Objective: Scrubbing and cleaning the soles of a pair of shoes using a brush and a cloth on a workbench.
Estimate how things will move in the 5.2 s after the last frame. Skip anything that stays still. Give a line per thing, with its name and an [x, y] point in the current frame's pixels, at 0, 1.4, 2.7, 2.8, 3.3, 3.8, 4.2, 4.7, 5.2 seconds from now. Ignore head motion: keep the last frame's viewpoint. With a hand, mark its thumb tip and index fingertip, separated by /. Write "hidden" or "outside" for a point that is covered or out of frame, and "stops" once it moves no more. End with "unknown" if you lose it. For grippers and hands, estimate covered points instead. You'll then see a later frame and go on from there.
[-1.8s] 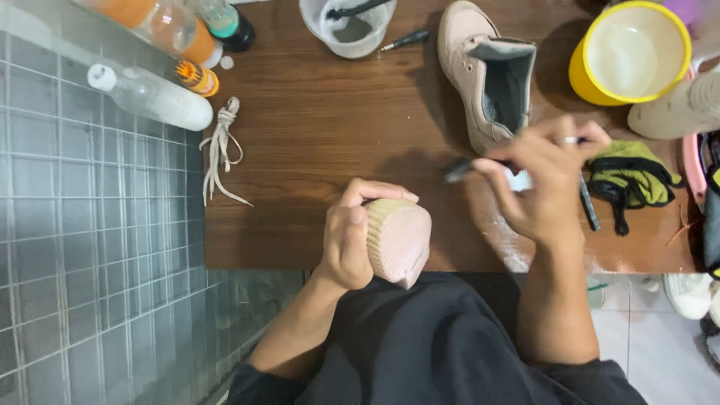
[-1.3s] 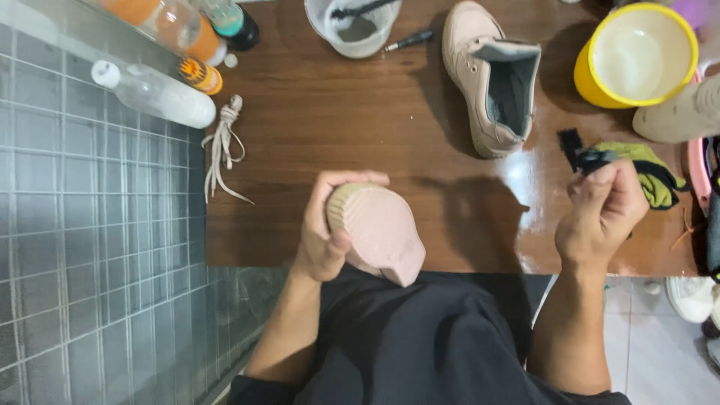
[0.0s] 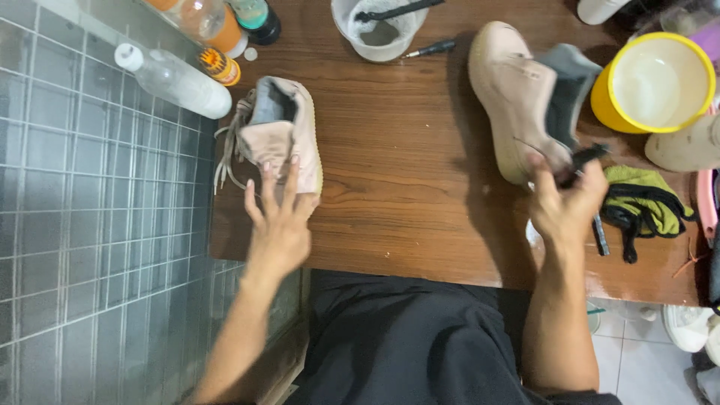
pale pink sneaker: [526, 104] [418, 201] [473, 209] [467, 215] [469, 222] [464, 222] [477, 217] [467, 219] [455, 215]
small black brush: [585, 161] [472, 219] [488, 167] [483, 184] [437, 227] [481, 177] [439, 226] [485, 167] [480, 177]
left hand: [298, 223]/[314, 199] [334, 143]/[388, 112] [399, 195]/[423, 171] [392, 194]/[418, 170] [392, 200]/[420, 170] [390, 201]/[420, 174] [404, 208]/[430, 180] [393, 205]/[421, 181] [386, 193]/[418, 175]
right hand: [535, 156]/[554, 165] [474, 226]/[452, 228] [479, 177]/[500, 182] [484, 182]/[503, 186] [444, 218]/[463, 220] [478, 179]/[494, 180] [458, 209]/[485, 216] [476, 166]/[504, 180] [472, 185]/[495, 194]

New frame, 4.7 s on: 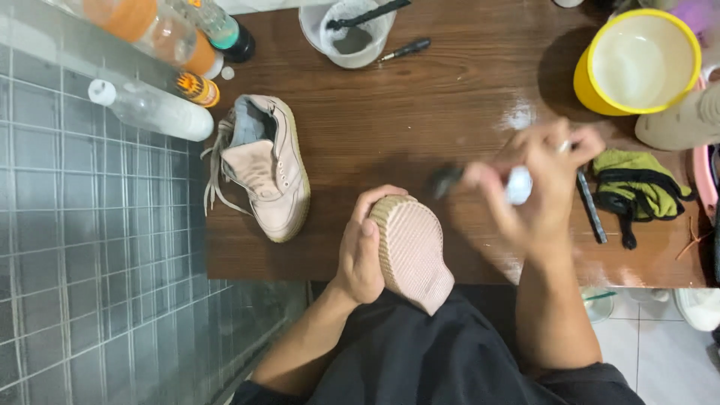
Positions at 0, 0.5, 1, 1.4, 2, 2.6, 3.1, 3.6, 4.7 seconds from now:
small black brush: [461, 174] [460, 183] [416, 256] [437, 223] [425, 237] [431, 246] [481, 203] [437, 260] [496, 220]
left hand: [367, 223]/[399, 193] [362, 209]/[396, 186] [355, 198]/[393, 177] [352, 197]/[393, 179] [356, 195]/[395, 175] stops
right hand: [452, 174]/[482, 186] [452, 191]/[477, 199] [425, 244]/[438, 244] [439, 218]/[461, 217] [425, 238]/[442, 240] [430, 251]/[444, 248] [474, 205]/[494, 215] [439, 255]/[456, 257] [476, 230]/[493, 233]

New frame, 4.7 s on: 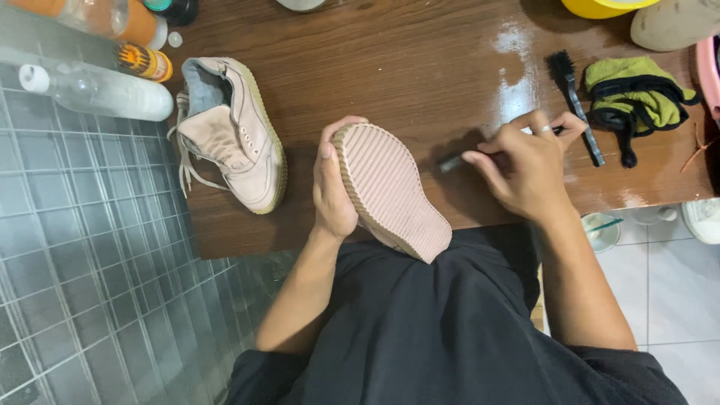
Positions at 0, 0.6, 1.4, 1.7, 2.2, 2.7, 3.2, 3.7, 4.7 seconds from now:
pale pink sneaker: [390, 192] [382, 190] [343, 153] [342, 157] [340, 165] [344, 188] [346, 175] [331, 140] [338, 144]
small black brush: [477, 155] [470, 153] [396, 90] [390, 106] [384, 127] [376, 179] [389, 110] [366, 118] [366, 129]
left hand: [318, 147]/[359, 120] [306, 149]/[345, 121] [322, 208]/[311, 148] [328, 214]/[316, 150] [325, 220]/[318, 150] [392, 229]/[322, 178] [388, 215]/[316, 176] [372, 184]/[297, 152] [373, 195]/[311, 170]
right hand: [456, 170]/[475, 170] [463, 166]/[480, 169] [370, 105]/[398, 109] [375, 111]/[406, 112] [376, 133]/[398, 129] [373, 163]/[394, 159] [375, 121]/[391, 117] [360, 117]/[377, 110] [363, 133]/[379, 128]

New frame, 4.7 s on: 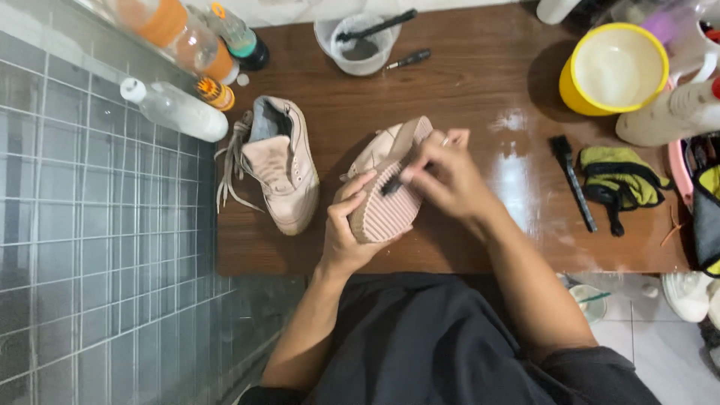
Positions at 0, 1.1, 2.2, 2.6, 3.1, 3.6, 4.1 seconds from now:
small black brush: [406, 175] [428, 181] [450, 166] [454, 157] [459, 155] [456, 152] [484, 140]
left hand: [408, 229]/[364, 199] [406, 231]/[361, 200] [402, 234]/[357, 196] [404, 231]/[356, 191] [407, 232]/[362, 193] [405, 235]/[365, 183] [397, 235]/[352, 188]
right hand: [405, 178]/[417, 177] [422, 187]/[432, 184] [444, 169]/[455, 169] [446, 161]/[458, 161] [447, 156]/[464, 160] [450, 151]/[465, 155] [484, 136]/[487, 146]

